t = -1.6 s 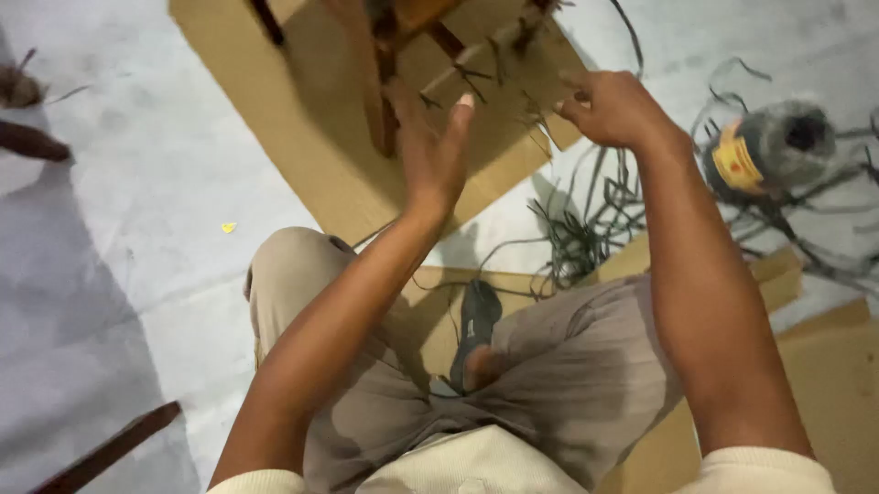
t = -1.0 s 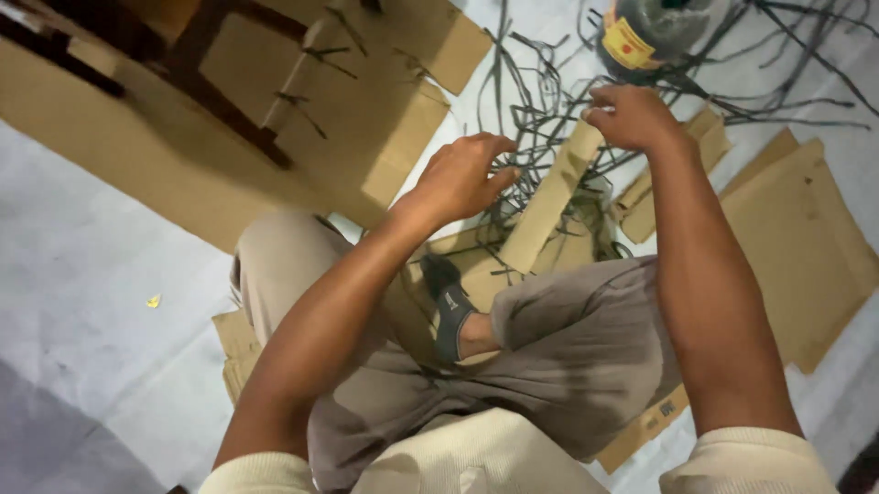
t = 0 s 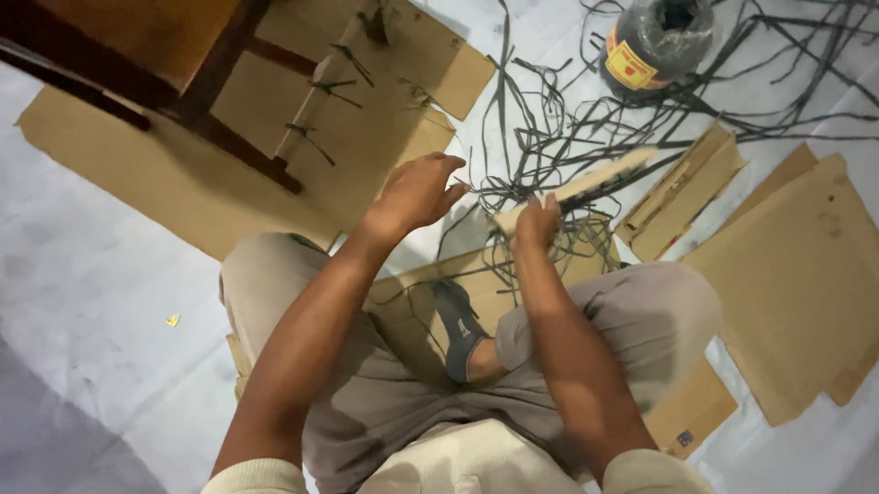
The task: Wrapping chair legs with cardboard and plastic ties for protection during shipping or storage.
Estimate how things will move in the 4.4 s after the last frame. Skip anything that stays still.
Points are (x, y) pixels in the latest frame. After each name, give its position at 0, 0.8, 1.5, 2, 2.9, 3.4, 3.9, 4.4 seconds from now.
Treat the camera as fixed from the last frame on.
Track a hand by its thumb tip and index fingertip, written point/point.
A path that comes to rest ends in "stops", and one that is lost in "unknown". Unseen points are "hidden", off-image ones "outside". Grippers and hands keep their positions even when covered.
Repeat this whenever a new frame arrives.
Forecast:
folded cardboard strip: (577, 189) (325, 90) (255, 112) (259, 111) (244, 131) (219, 127) (213, 127) (214, 121)
left hand: (463, 190)/(460, 167) (289, 119)/(296, 85) (267, 143)/(259, 116) (234, 133)/(212, 121) (190, 137)/(189, 136) (166, 126)/(158, 106) (162, 118)/(153, 106) (186, 117)/(146, 85)
right hand: (534, 199)/(541, 192) (388, 200)/(385, 195) (299, 125)/(265, 79) (270, 113)/(260, 90) (261, 98)/(247, 82) (239, 109)/(238, 92) (232, 127)/(214, 97) (230, 118)/(210, 95)

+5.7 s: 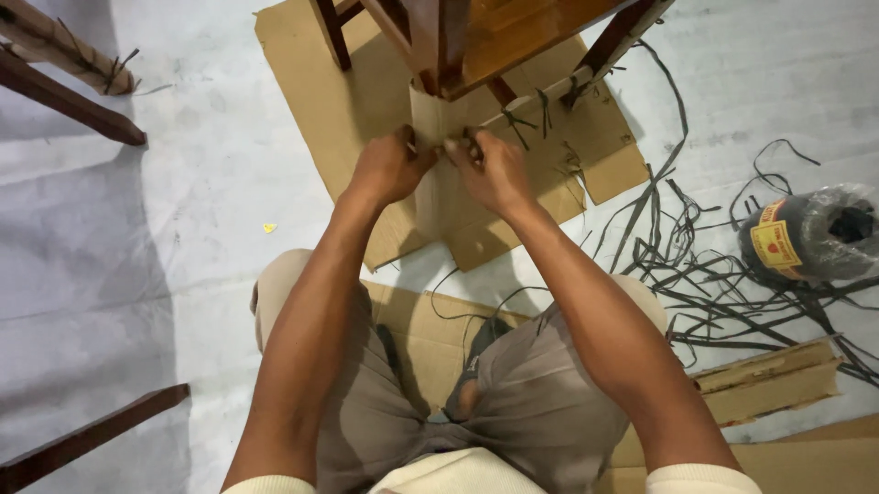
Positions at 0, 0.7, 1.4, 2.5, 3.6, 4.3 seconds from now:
black plastic tie: (467, 316) (467, 316) (495, 312) (585, 253) (534, 161) (489, 156)
left hand: (435, 152)/(414, 147) (487, 226)/(473, 208) (527, 248)/(517, 226) (527, 247)/(515, 232) (447, 174)/(425, 145) (430, 160)/(410, 142)
right hand: (448, 147)/(461, 145) (508, 182)/(515, 169) (486, 321)/(490, 314) (605, 238)/(611, 226) (562, 159)/(572, 169) (532, 150)/(533, 155)

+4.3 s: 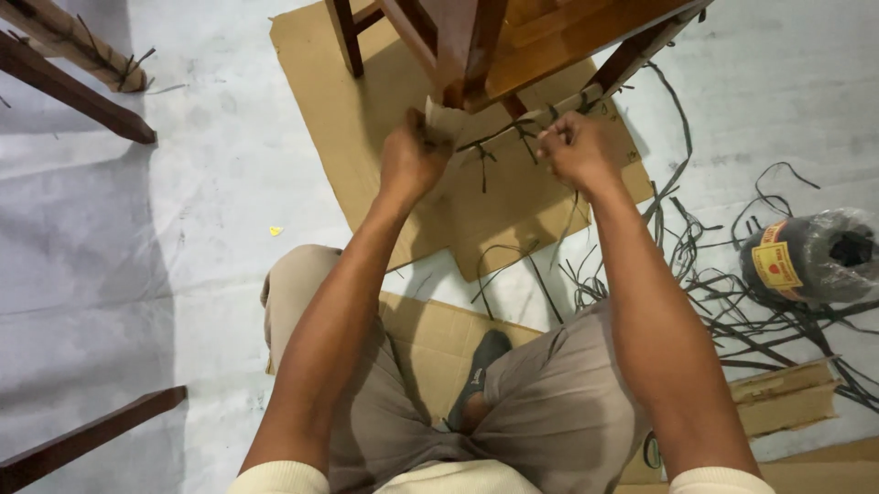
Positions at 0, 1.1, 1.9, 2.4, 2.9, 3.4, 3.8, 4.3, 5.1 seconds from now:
folded cardboard strip: (442, 134) (447, 140) (444, 141) (447, 143) (438, 155) (443, 148) (441, 152) (445, 134) (443, 144)
black plastic tie: (508, 129) (504, 143) (459, 149) (454, 155) (438, 149) (440, 150) (434, 144) (437, 142) (442, 154)
left hand: (448, 140)/(429, 123) (483, 147)/(441, 106) (461, 146)/(434, 103) (467, 152)/(445, 101) (416, 132)/(432, 112) (419, 116)/(424, 122) (401, 128)/(418, 125) (433, 142)/(434, 146) (437, 150)/(432, 147)
right hand: (545, 134)/(546, 139) (526, 138)/(530, 141) (461, 159)/(466, 145) (433, 155)/(459, 152) (433, 153)/(458, 162) (432, 149)/(455, 149) (434, 147)/(460, 156) (446, 139)/(460, 126) (452, 179)/(453, 173)

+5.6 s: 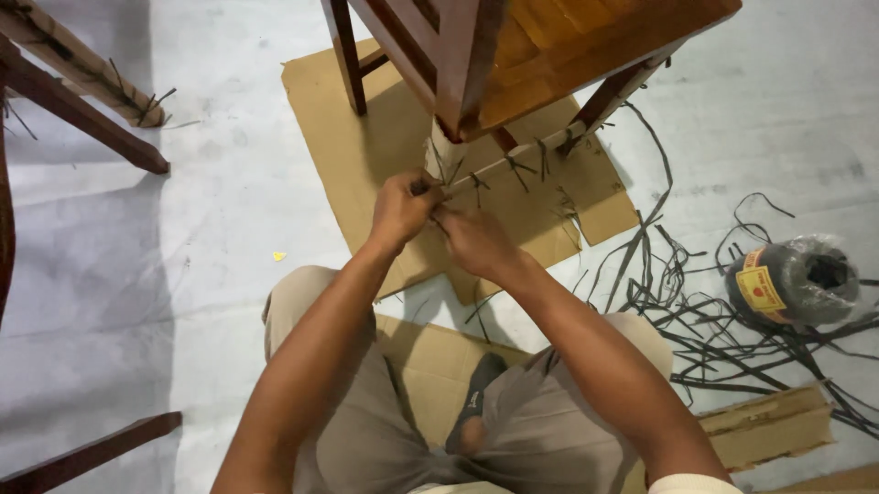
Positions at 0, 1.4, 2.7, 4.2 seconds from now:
left hand: (443, 191)/(437, 191) (441, 205)/(444, 198) (422, 170)/(431, 172) (429, 192)/(432, 191)
right hand: (438, 224)/(434, 218) (457, 180)/(450, 172) (451, 184)/(449, 180) (466, 191)/(459, 178)

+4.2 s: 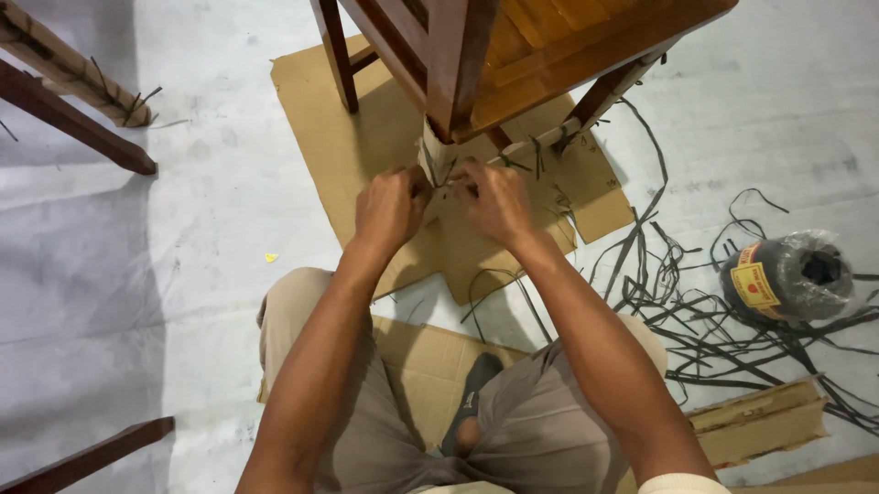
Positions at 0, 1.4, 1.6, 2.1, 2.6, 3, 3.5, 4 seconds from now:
black plastic tie: (438, 180) (438, 167) (442, 165) (442, 164) (438, 167) (438, 168) (440, 166) (443, 163)
left hand: (423, 190)/(426, 189) (409, 173)/(429, 161) (406, 178)/(429, 161) (410, 174)/(419, 163) (430, 186)/(431, 182) (418, 160)/(424, 162) (434, 167)/(430, 164) (432, 168)/(431, 161)
right hand: (461, 188)/(454, 175) (465, 194)/(452, 177) (476, 180)/(464, 162) (473, 178)/(478, 178) (447, 182)/(436, 167) (446, 176)/(441, 164) (445, 174)/(447, 168) (451, 168)/(454, 166)

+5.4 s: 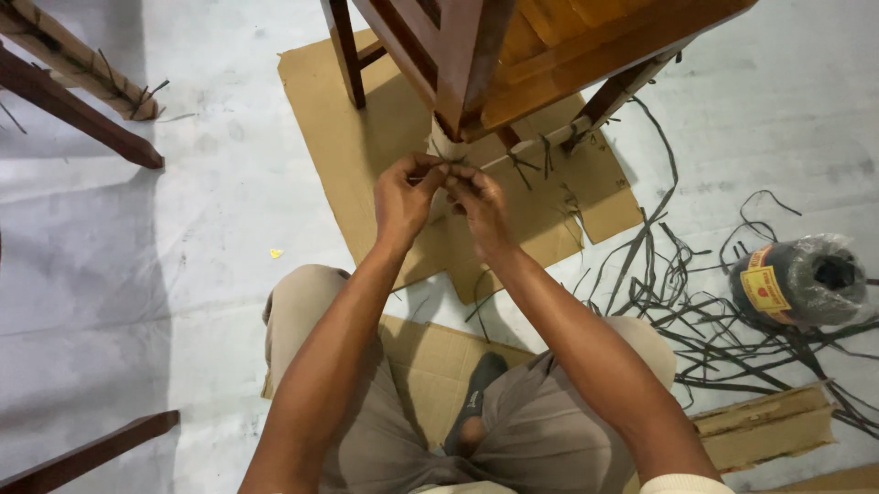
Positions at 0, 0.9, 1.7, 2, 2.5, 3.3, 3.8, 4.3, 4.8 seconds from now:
black plastic tie: hidden hidden hidden hidden hidden hidden (583, 304) (577, 337) (603, 310)
left hand: (441, 169)/(440, 164) (431, 157)/(428, 160) (434, 153)/(437, 159) (435, 164)/(433, 158) (475, 204)/(470, 194) (554, 266)/(547, 258) (551, 292)/(546, 282) (549, 300)/(546, 288) (557, 303)/(555, 292)
right hand: (452, 180)/(446, 172) (448, 188)/(446, 181) (448, 199)/(446, 199) (449, 204)/(447, 203) (476, 219)/(474, 219) (542, 266)/(540, 258) (588, 309)/(588, 306) (574, 355)/(573, 342) (606, 323)/(607, 320)

